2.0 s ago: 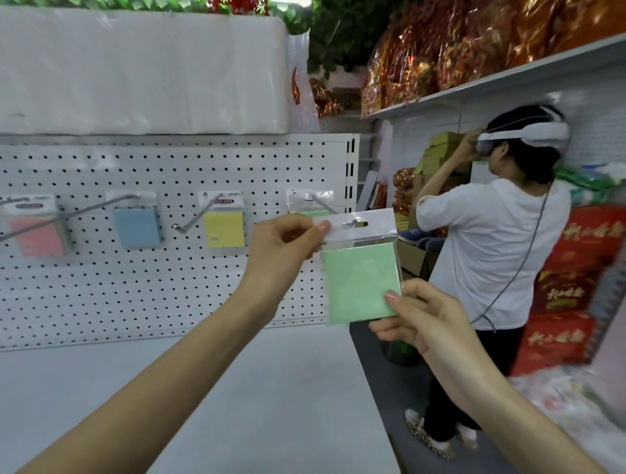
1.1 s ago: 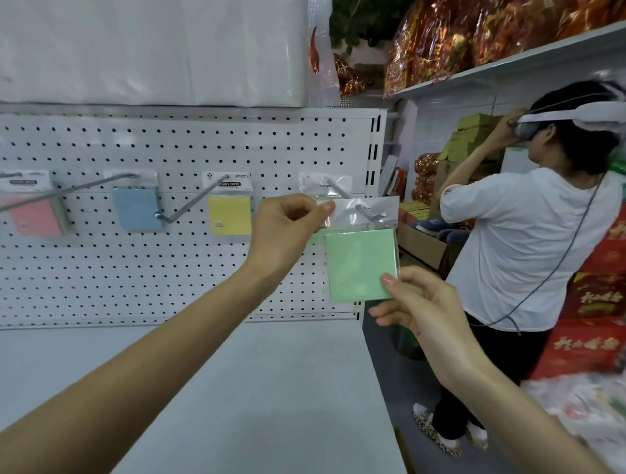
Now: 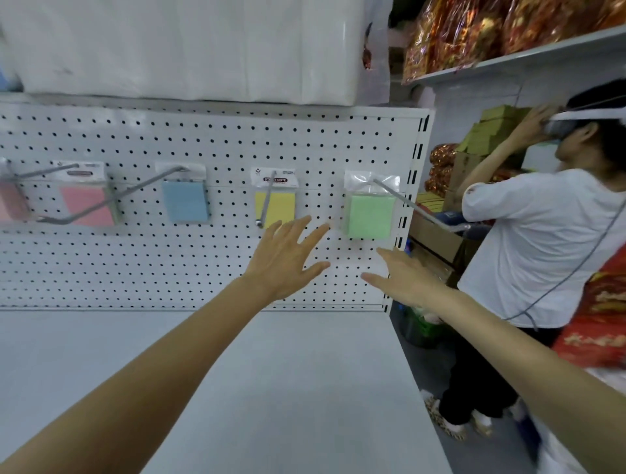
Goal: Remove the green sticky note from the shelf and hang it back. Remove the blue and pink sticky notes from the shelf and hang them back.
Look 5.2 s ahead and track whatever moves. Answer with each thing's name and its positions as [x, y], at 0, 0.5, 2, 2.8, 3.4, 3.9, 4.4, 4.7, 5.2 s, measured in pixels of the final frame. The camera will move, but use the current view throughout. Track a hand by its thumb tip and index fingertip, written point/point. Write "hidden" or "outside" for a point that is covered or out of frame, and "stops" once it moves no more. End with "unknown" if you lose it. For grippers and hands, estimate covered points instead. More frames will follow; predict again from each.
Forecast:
left hand: [328, 261]/[324, 223] outside outside outside outside outside outside outside outside
right hand: [359, 273]/[378, 248] [29, 334]/[88, 274] outside outside outside outside outside outside outside

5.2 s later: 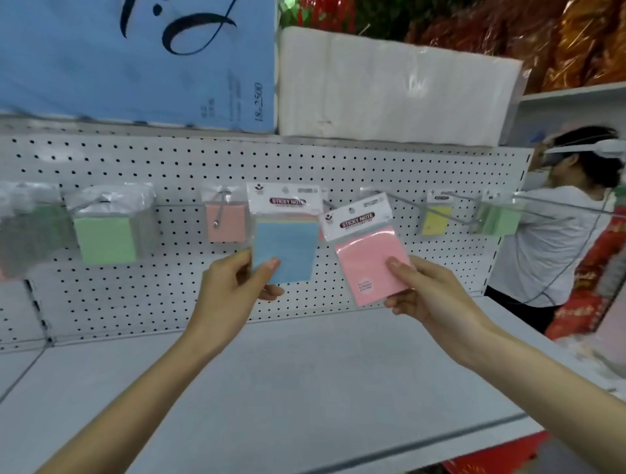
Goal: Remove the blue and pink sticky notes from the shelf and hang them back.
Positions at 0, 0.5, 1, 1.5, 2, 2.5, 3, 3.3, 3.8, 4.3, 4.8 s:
blue sticky note pack: [285, 236] [275, 251] [278, 250] [270, 250] [288, 240] [295, 239] [289, 247] [272, 254] [247, 254] [263, 264] [395, 312]
bright pink sticky note pack: [369, 251] [363, 254] [367, 253] [359, 258] [369, 258] [373, 256] [355, 251] [330, 231] [306, 215] stops
left hand: [271, 259]/[280, 260] [263, 276]/[274, 276] [267, 272]/[278, 269] [261, 271]/[272, 268] [278, 262]/[288, 262] [284, 260]/[296, 258] [277, 268]/[287, 264] [259, 275]/[268, 273] [234, 276]/[246, 276] [255, 283]/[267, 283] [363, 290]/[371, 293]
right hand: [389, 261]/[377, 271] [382, 265]/[371, 272] [387, 264]/[378, 274] [380, 265]/[372, 275] [388, 266]/[380, 276] [392, 264]/[382, 274] [369, 259]/[363, 269] [338, 240]/[334, 248] [307, 231]/[314, 234] [312, 254]/[304, 265] [417, 311]/[423, 323]

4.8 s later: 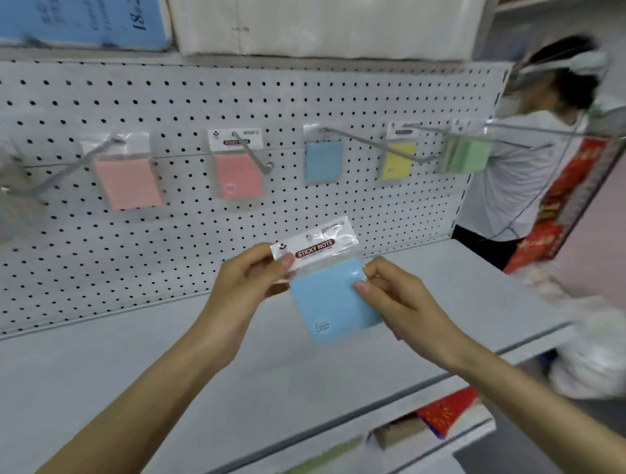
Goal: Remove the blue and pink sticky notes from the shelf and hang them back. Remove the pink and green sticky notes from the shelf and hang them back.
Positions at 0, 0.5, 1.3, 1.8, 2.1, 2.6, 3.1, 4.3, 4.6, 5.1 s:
blue sticky note pack: [328, 283] [452, 220] [431, 202] [363, 176] [336, 159] [327, 157] stops
left hand: [290, 259]/[301, 261] [405, 179]/[415, 179] [394, 158]/[403, 159] [340, 147]/[325, 133] [322, 167]/[309, 133] [318, 166]/[309, 129] [289, 224]/[277, 185] outside outside outside
right hand: [356, 279]/[364, 292] [472, 226]/[468, 235] [447, 200]/[445, 219] [375, 191]/[377, 200] [347, 171]/[351, 178] [339, 168]/[344, 180] [339, 206]/[347, 194] outside outside outside

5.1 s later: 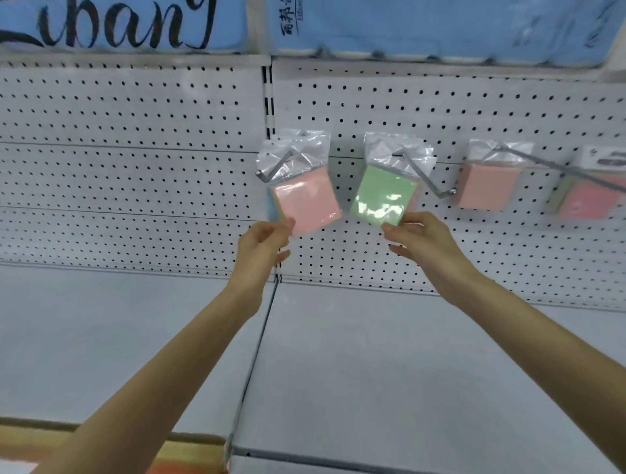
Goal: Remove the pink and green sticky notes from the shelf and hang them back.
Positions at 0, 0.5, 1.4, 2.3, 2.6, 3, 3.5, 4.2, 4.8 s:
pale pink sticky note pack: [303, 193] [299, 195] [431, 399] outside outside outside outside outside outside
green sticky note pack: [387, 187] [391, 199] outside outside outside outside outside outside outside
left hand: [288, 219]/[288, 230] [296, 218]/[296, 214] [438, 455]/[443, 439] outside outside outside outside outside outside
right hand: [385, 223]/[392, 219] [389, 227]/[384, 221] outside unknown

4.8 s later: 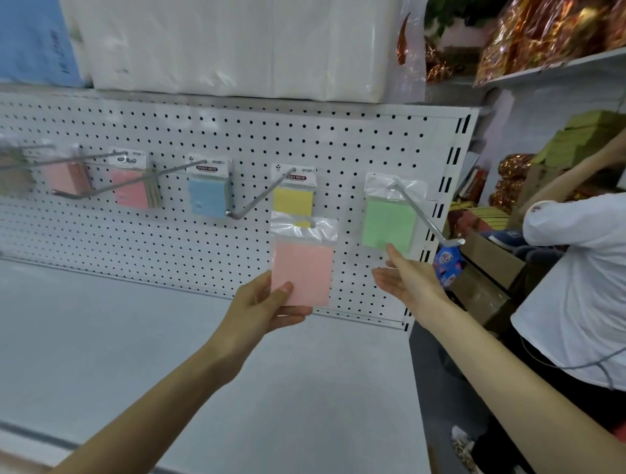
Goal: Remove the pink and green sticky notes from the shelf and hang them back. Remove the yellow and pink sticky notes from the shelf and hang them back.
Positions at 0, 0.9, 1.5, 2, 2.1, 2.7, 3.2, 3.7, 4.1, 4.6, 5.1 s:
pale pink sticky note pack: [302, 263] [23, 286] outside outside outside outside [33, 171] [47, 170] stops
left hand: [287, 283]/[300, 275] [22, 264]/[32, 269] outside outside outside outside [17, 176]/[21, 143] [22, 180]/[27, 147] outside outside outside
right hand: [383, 248]/[377, 265] [77, 310]/[80, 316] outside outside outside outside [57, 187]/[62, 191] [65, 187]/[78, 197] [2, 207]/[15, 218] outside outside

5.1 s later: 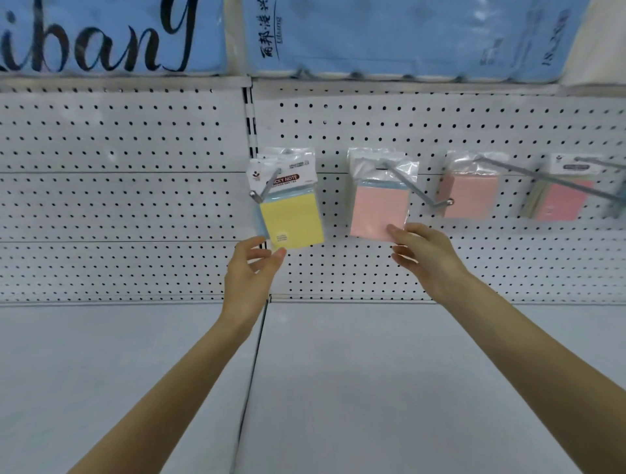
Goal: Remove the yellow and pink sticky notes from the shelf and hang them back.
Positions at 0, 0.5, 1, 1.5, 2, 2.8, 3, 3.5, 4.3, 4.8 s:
yellow sticky note pack: [290, 206] [294, 211] [284, 242] outside outside [552, 230] [526, 210] [470, 211] [475, 215] outside
pale pink sticky note pack: [380, 202] [382, 203] [410, 236] outside outside outside outside [511, 202] [485, 191] [485, 191]
left hand: [281, 248]/[269, 237] [295, 242]/[295, 251] [279, 287]/[287, 281] outside outside [532, 281]/[554, 289] [518, 265]/[499, 278] [458, 256]/[438, 266] [462, 260]/[470, 260] outside
right hand: [387, 227]/[394, 232] [394, 230]/[392, 229] [435, 268]/[427, 263] outside outside outside outside [524, 224]/[517, 229] [493, 236]/[488, 248] outside

